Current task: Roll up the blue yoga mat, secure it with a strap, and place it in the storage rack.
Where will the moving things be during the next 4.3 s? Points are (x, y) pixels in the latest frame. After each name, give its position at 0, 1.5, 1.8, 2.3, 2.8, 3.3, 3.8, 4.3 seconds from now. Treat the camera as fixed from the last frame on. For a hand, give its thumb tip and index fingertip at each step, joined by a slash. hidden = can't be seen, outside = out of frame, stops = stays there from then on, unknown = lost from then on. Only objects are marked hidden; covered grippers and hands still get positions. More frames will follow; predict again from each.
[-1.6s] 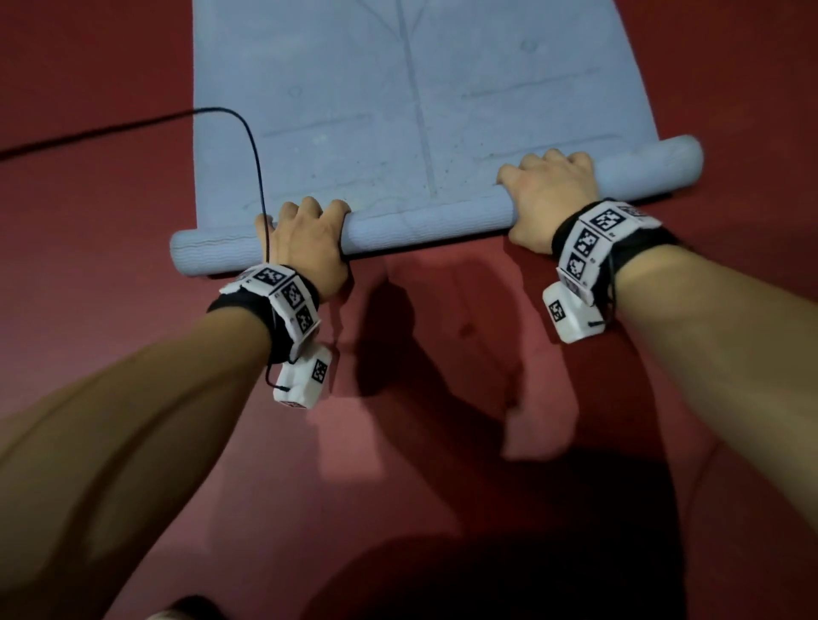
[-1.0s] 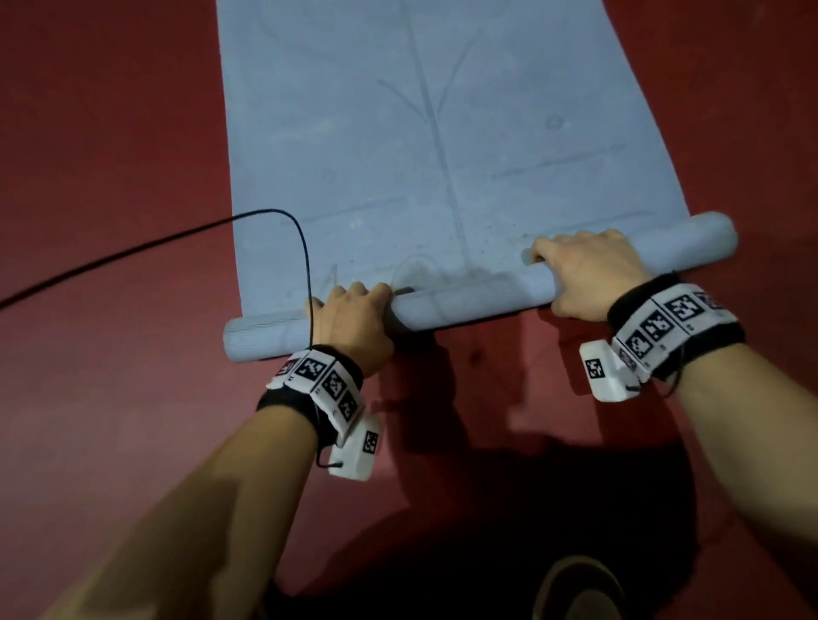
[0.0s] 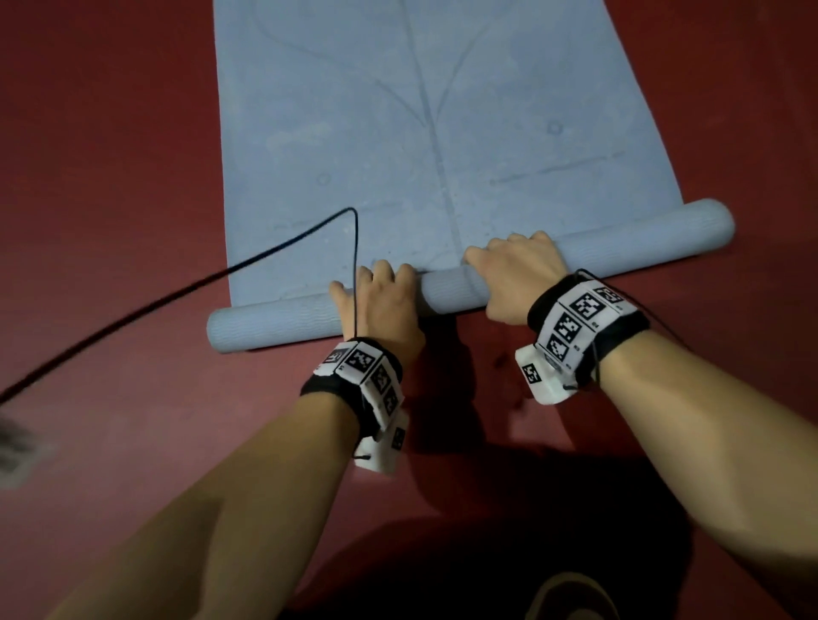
blue yoga mat: (451, 284) (445, 256) (445, 248) (444, 244) (447, 329) (449, 318) (446, 300) (445, 286)
left hand: (404, 322)/(407, 284) (397, 307)/(402, 256) (401, 280)/(402, 248) (404, 268)/(404, 244) (398, 356)/(404, 322) (406, 350)/(407, 303) (400, 352)/(398, 298) (398, 317)/(400, 279)
right hand: (493, 295)/(476, 268) (489, 267)/(467, 239) (499, 266)/(472, 230) (491, 260)/(472, 228) (491, 345)/(474, 313) (493, 343)/(472, 301) (485, 320)/(471, 282) (497, 304)/(475, 268)

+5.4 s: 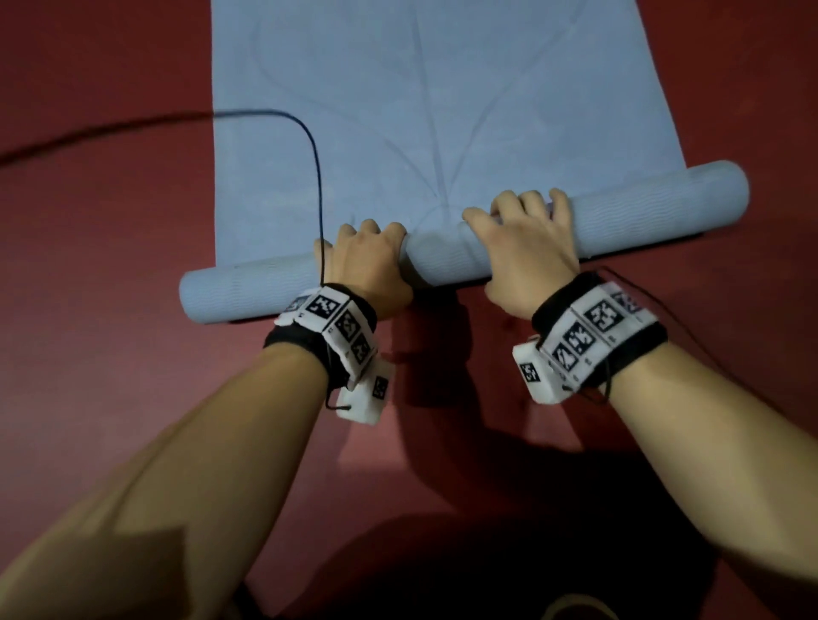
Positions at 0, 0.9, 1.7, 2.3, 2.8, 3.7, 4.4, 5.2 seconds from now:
blue yoga mat: (447, 251) (439, 227) (457, 303) (460, 325) (455, 307) (447, 281) (445, 253) (436, 224)
left hand: (397, 281)/(397, 246) (398, 253)/(393, 219) (411, 330)/(408, 299) (420, 372)/(417, 311) (416, 324)/(412, 291) (405, 331)/(401, 269) (406, 296)/(399, 243) (395, 269)/(384, 215)
right hand: (501, 279)/(476, 226) (497, 247)/(473, 202) (506, 324)/(487, 290) (501, 357)/(485, 315) (494, 338)/(470, 286) (487, 305)/(465, 256) (486, 281)/(468, 230) (488, 251)/(463, 200)

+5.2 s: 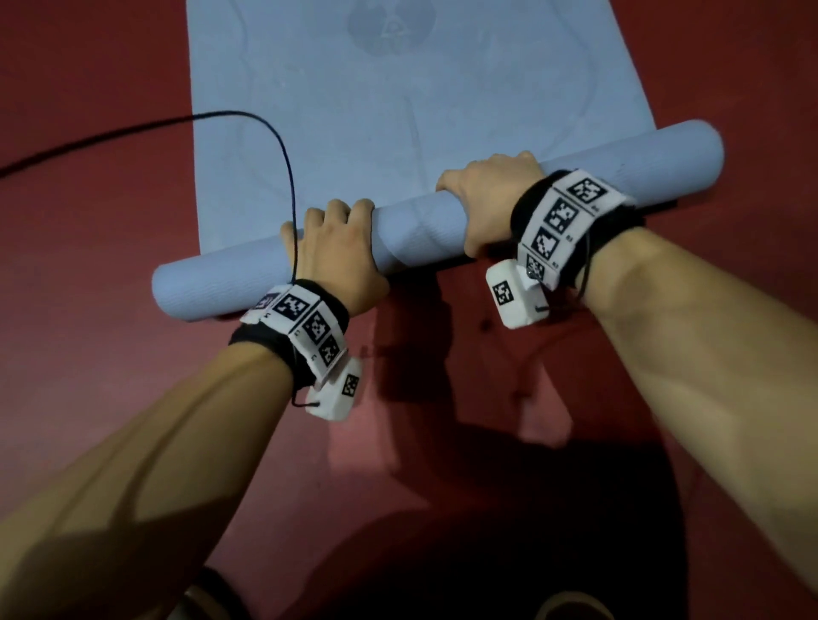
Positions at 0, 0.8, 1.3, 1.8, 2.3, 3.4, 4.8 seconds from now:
blue yoga mat: (422, 226) (421, 210) (435, 269) (454, 318) (447, 299) (445, 260) (438, 218)
left hand: (381, 272)/(369, 218) (369, 261)/(365, 200) (380, 313)/(375, 268) (395, 386)/(390, 321) (416, 359)/(400, 291) (415, 315)/(406, 244) (403, 267)/(392, 200)
right hand: (474, 252)/(448, 201) (469, 239)/(450, 180) (484, 301)/(466, 245) (503, 357)/(468, 283) (494, 343)/(466, 280) (501, 284)/(470, 228) (495, 243)/(458, 176)

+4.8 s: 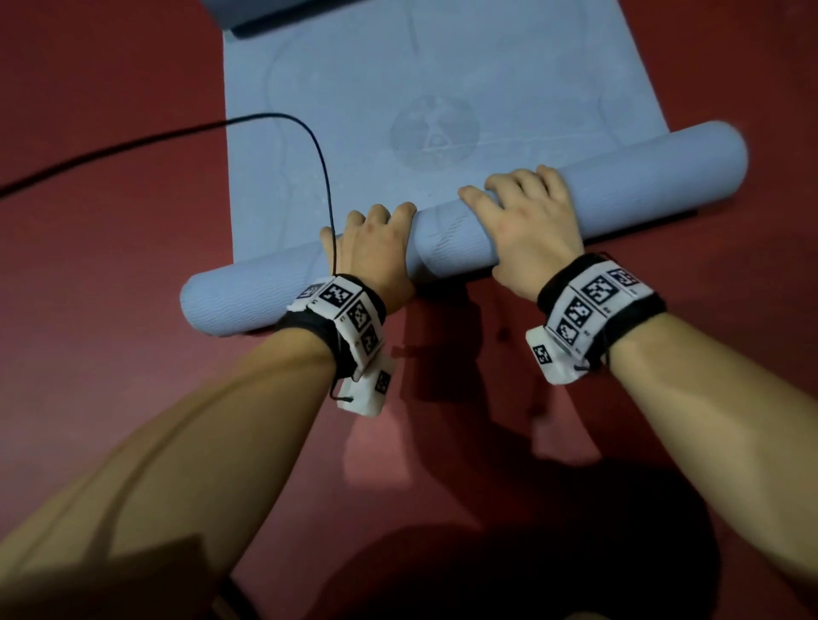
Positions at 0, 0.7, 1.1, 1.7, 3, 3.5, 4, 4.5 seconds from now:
blue yoga mat: (452, 235) (455, 296) (472, 356) (463, 343) (451, 285) (451, 267) (445, 252) (442, 237)
left hand: (419, 282)/(409, 218) (421, 357)/(413, 286) (432, 423)/(430, 346) (432, 406)/(423, 328) (426, 349)/(421, 266) (422, 327)/(419, 249) (420, 306)/(414, 226) (413, 290)/(406, 212)
right hand: (508, 260)/(473, 196) (513, 318)/(479, 269) (525, 387)/(487, 327) (507, 387)/(474, 320) (485, 327)/(454, 256) (496, 306)/(457, 230) (482, 293)/(450, 222) (482, 263)/(450, 200)

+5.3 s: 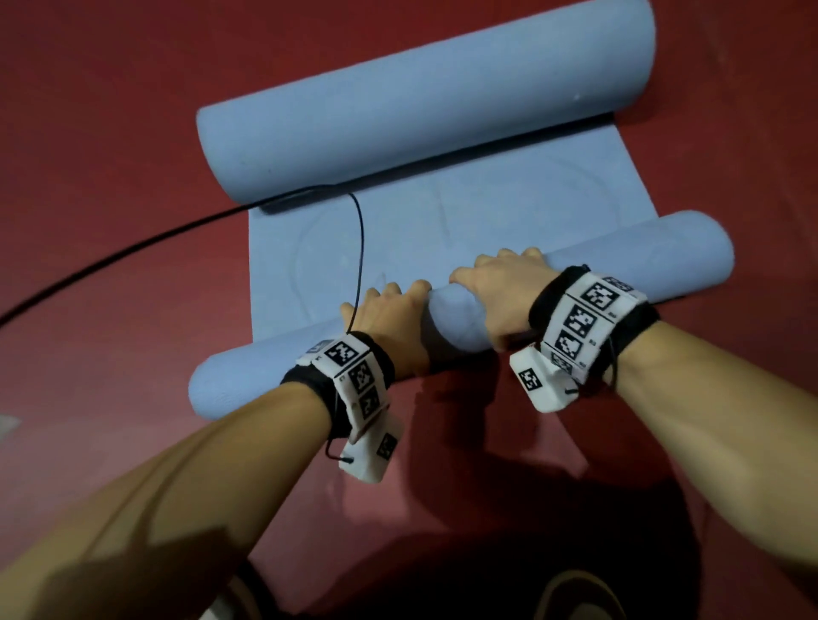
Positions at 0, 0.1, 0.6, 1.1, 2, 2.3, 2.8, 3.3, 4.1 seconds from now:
blue yoga mat: (455, 312) (461, 324) (453, 307) (448, 289) (443, 261) (441, 254) (437, 247) (438, 243) (440, 269)
left hand: (427, 363)/(423, 304) (429, 379)/(427, 316) (437, 362)/(432, 290) (430, 341)/(424, 282) (434, 320)/(416, 242) (419, 311)/(412, 236) (426, 305)/(404, 228) (422, 294)/(403, 224) (421, 322)/(407, 248)
right hand: (505, 347)/(467, 295) (511, 358)/(470, 305) (489, 349)/(456, 286) (478, 335)/(444, 258) (471, 302)/(444, 238) (475, 296)/(442, 222) (468, 286)/(439, 222) (475, 281)/(441, 206) (484, 297)/(448, 238)

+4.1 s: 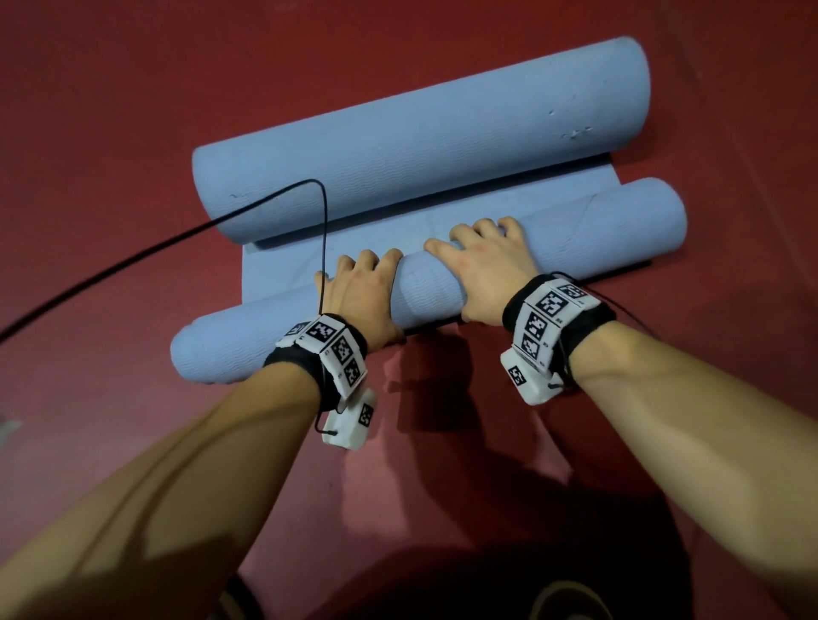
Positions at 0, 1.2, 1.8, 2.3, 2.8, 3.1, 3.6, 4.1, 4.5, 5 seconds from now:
blue yoga mat: (428, 280) (444, 334) (442, 322) (444, 305) (442, 301) (442, 295) (443, 291) (443, 313) (440, 299) (445, 287)
left hand: (411, 332)/(396, 260) (412, 395)/(414, 325) (425, 381)/(412, 310) (427, 365)/(412, 279) (418, 364)/(411, 274) (423, 358)/(410, 266) (420, 354)/(414, 290) (422, 377)/(421, 302) (437, 358)/(424, 279) (438, 343)/(422, 255)
right hand: (472, 307)/(436, 249) (479, 381)/(446, 296) (474, 366)/(446, 276) (471, 352)/(440, 268) (472, 354)/(442, 263) (471, 345)/(435, 252) (465, 334)/(438, 250) (462, 348)/(433, 274) (450, 319)/(448, 250) (438, 273)/(436, 211)

